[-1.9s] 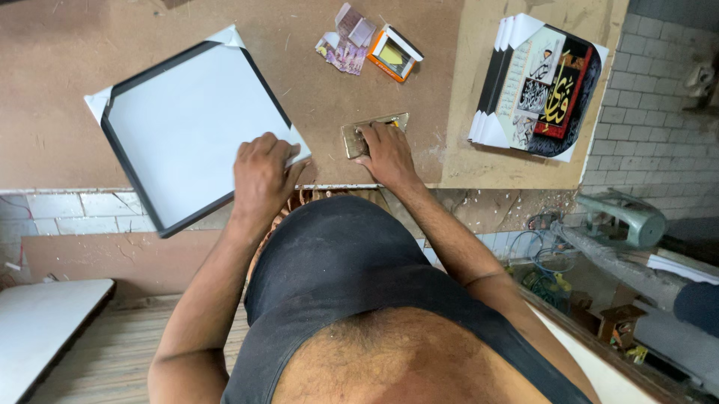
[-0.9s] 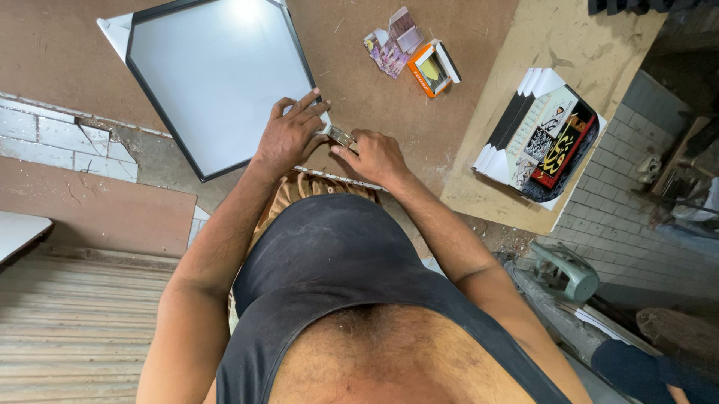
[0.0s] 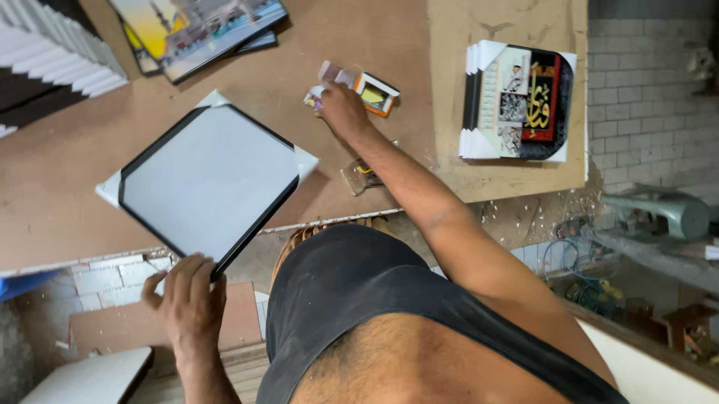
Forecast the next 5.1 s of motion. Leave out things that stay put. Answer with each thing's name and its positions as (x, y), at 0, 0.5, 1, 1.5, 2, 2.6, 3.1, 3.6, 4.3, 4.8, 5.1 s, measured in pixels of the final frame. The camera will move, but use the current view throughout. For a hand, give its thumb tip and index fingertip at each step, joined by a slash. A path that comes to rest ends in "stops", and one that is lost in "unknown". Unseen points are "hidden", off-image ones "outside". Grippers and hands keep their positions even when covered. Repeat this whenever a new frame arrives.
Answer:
black-framed green-domed mosque picture: (209, 185) (247, 218) (157, 265) (145, 269) (181, 255) (171, 186) (176, 176) (199, 149) (216, 160) (234, 173) (167, 173)
metal staple gun with yellow grip: (366, 173) (366, 173) (366, 173) (366, 173) (366, 173) (341, 173) (324, 184) (310, 186) (306, 152) (365, 134) (365, 134)
white cardboard corner protector: hidden hidden (261, 183) (225, 212) (239, 230) (267, 187) (280, 176) (292, 165) hidden hidden hidden
left hand: (214, 270)/(210, 265) (186, 237)/(160, 222) (247, 224)/(193, 188) (222, 235)/(195, 228) (233, 245)/(208, 209) (279, 198)/(263, 196) (288, 190)/(278, 189) (293, 180)/(290, 174) (330, 137)/(321, 112) (162, 229)/(148, 211) outside/(94, 287)
right hand: (315, 114)/(326, 102) (317, 98)/(314, 94) (298, 184)/(300, 159) (262, 210)/(253, 194) (216, 213)/(230, 231) (338, 195)/(334, 170) (307, 193)/(329, 185) (309, 186)/(322, 179) (335, 182)/(344, 169) (355, 175)/(334, 155) (311, 191)/(272, 176)

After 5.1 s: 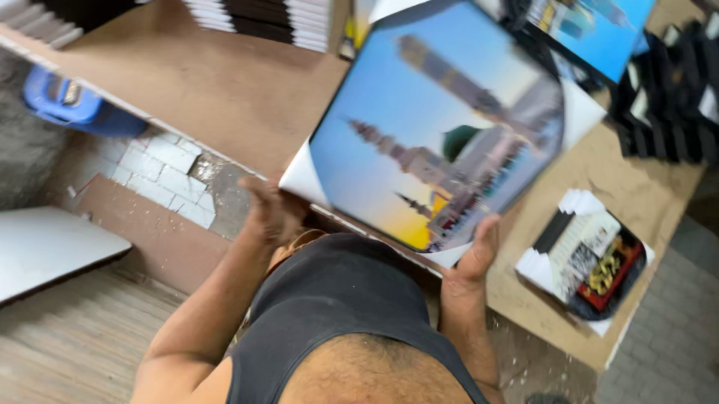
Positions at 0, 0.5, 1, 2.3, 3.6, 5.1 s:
black-framed green-domed mosque picture: (433, 132) (210, 11) outside outside outside outside
left hand: (238, 185)/(317, 152) outside outside outside outside (264, 166)/(238, 146)
right hand: (491, 221)/(465, 191) (291, 149)/(311, 77) (253, 70)/(260, 42) (284, 54)/(293, 44) (361, 35)/(358, 39) outside/(461, 6)

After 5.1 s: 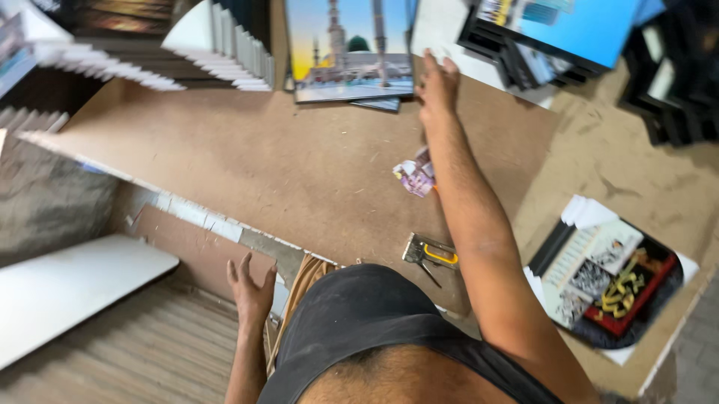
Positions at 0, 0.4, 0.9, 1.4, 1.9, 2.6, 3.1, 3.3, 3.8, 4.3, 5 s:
metal staple gun with yellow grip: (431, 252) (431, 252) (431, 252) (431, 252) (431, 252) (431, 252) (431, 252) (431, 252) (431, 252) (431, 252) (399, 241)
black-framed Kaaba and clock tower picture: (556, 20) (556, 20) outside (469, 113) (322, 222) (316, 240) (310, 237) (311, 235) (308, 239) (291, 253) (280, 218)
white cardboard corner protector: hidden hidden hidden hidden hidden hidden (355, 228) (324, 242) (306, 253) (319, 281) (337, 243)
left hand: (275, 268)/(247, 253) (270, 280)/(245, 265) (266, 285)/(245, 268) (229, 240)/(210, 214) (254, 215)/(255, 195) (314, 243)/(317, 226) (319, 264)/(301, 226) (316, 263)/(299, 224) (301, 264)/(285, 258) (303, 293)/(299, 271) (338, 256)/(334, 244)
right hand: (427, 54)/(444, 59) (461, 31)/(465, 26) (503, 47)/(483, 46) (420, 215)/(418, 199) (372, 240)/(376, 225) (426, 174)/(432, 173) (373, 249)/(383, 235) (347, 254)/(356, 240) (344, 262)/(348, 253) (323, 265)/(326, 267) (392, 259)/(406, 235)

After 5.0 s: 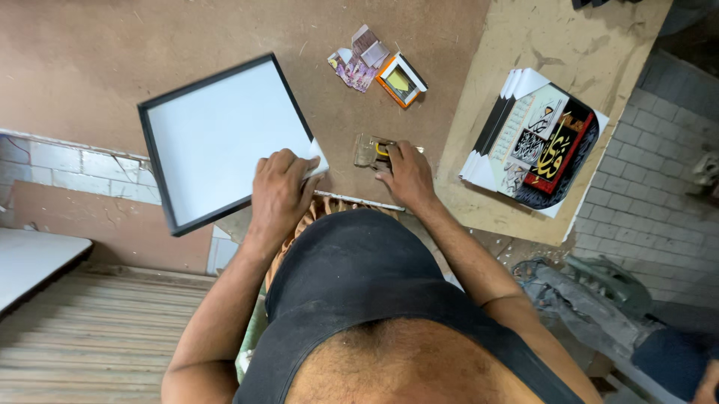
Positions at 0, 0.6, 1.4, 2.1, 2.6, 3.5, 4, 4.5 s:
metal staple gun with yellow grip: (384, 151) (381, 167) (373, 180) (411, 186) (411, 186) (411, 186) (411, 186) (407, 163)
black-framed Kaaba and clock tower picture: (228, 143) (238, 142) (246, 149) (265, 186) (259, 182) (254, 191) (270, 170) (236, 104)
white cardboard corner protector: (317, 160) (338, 155) (343, 159) (386, 163) (374, 193) hidden hidden (288, 30)
white cardboard corner protector: hidden hidden hidden hidden (405, 127) (325, 187) (331, 172) (329, 151)
left hand: (320, 176)/(313, 162) (342, 171)/(333, 164) (343, 180)/(335, 163) (258, 227)/(259, 225) (321, 189)/(294, 147) (310, 207)/(293, 192) (320, 189)/(323, 153) (330, 165)/(323, 157)
right hand: (374, 175)/(387, 146) (376, 174)/(392, 165) (368, 179)/(390, 169) (397, 80)/(401, 79) (419, 163)/(426, 143) (342, 200)/(350, 171) (366, 132)/(369, 141) (404, 185)/(415, 165)

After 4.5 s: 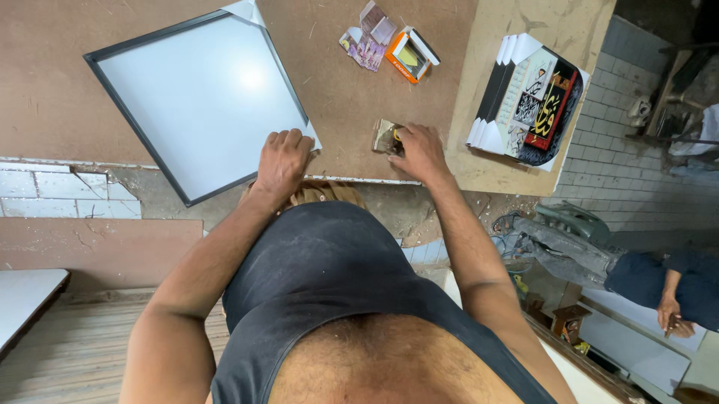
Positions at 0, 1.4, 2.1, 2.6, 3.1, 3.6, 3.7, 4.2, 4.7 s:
metal staple gun with yellow grip: (395, 138) (371, 141) (343, 173) (343, 173) (343, 173) (359, 139) (361, 136) (366, 124) (352, 131)
black-framed Kaaba and clock tower picture: (202, 103) (202, 95) (220, 169) (204, 149) (206, 148) (234, 137) (241, 133) (206, 89) (189, 100)
white cardboard corner protector: (245, 11) (246, 4) hidden hidden hidden hidden hidden (125, 38) (76, 75)
white cardboard corner protector: (311, 138) (312, 133) (360, 135) hidden hidden hidden hidden outside hidden
white cardboard corner protector: hidden hidden (374, 14) (290, 108) (269, 113) (304, 140) (306, 141) (304, 106) (301, 116)
left hand: (315, 153)/(306, 146) (213, 181)/(211, 179) (234, 167)/(228, 141) (283, 139)/(232, 89) (275, 133)/(238, 125) (301, 158)/(283, 121) (297, 159)/(292, 106) (304, 133)/(289, 118) (307, 134)/(298, 126)
right hand: (392, 161)/(399, 139) (362, 111)/(380, 110) (400, 21)/(404, 15) (329, 120)/(345, 98) (315, 125)/(319, 106) (293, 107)/(295, 125) (297, 114)/(289, 127) (351, 149)/(359, 121) (344, 141)/(363, 137)

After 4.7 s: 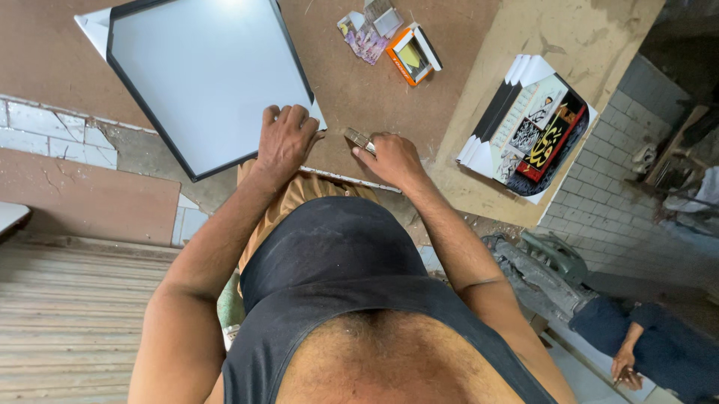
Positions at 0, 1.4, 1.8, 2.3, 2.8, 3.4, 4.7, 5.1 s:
metal staple gun with yellow grip: (365, 143) (384, 132) (384, 132) (384, 132) (384, 132) hidden (334, 126) (348, 135)
black-framed Kaaba and clock tower picture: (208, 76) (250, 83) (236, 131) (228, 135) (221, 140) (227, 120) (209, 54) (212, 63)
white cardboard corner protector: (94, 28) (125, 50) (93, 159) (96, 164) (89, 153) (93, 110) (191, 149) (191, 155)
white cardboard corner protector: hidden outside hidden hidden hidden hidden (104, 8) (102, 8)
white cardboard corner protector: (318, 117) (379, 72) (368, 118) hidden hidden hidden hidden outside
white cardboard corner protector: hidden hidden (377, 7) (300, 118) (289, 132) (298, 125) (313, 103) (310, 111)
left hand: (320, 136)/(312, 126) (220, 167)/(210, 161) (272, 133)/(240, 91) (293, 134)/(249, 85) (296, 160)/(271, 133) (293, 145)/(292, 105) (313, 125)/(304, 116) (297, 141)/(295, 109)
right hand: (355, 150)/(375, 150) (363, 27)/(375, 27) (415, 31)/(416, 28) (334, 123)/(341, 103) (324, 156)/(335, 121) (326, 87)/(329, 103) (322, 131)/(342, 135) (333, 140)/(357, 133)

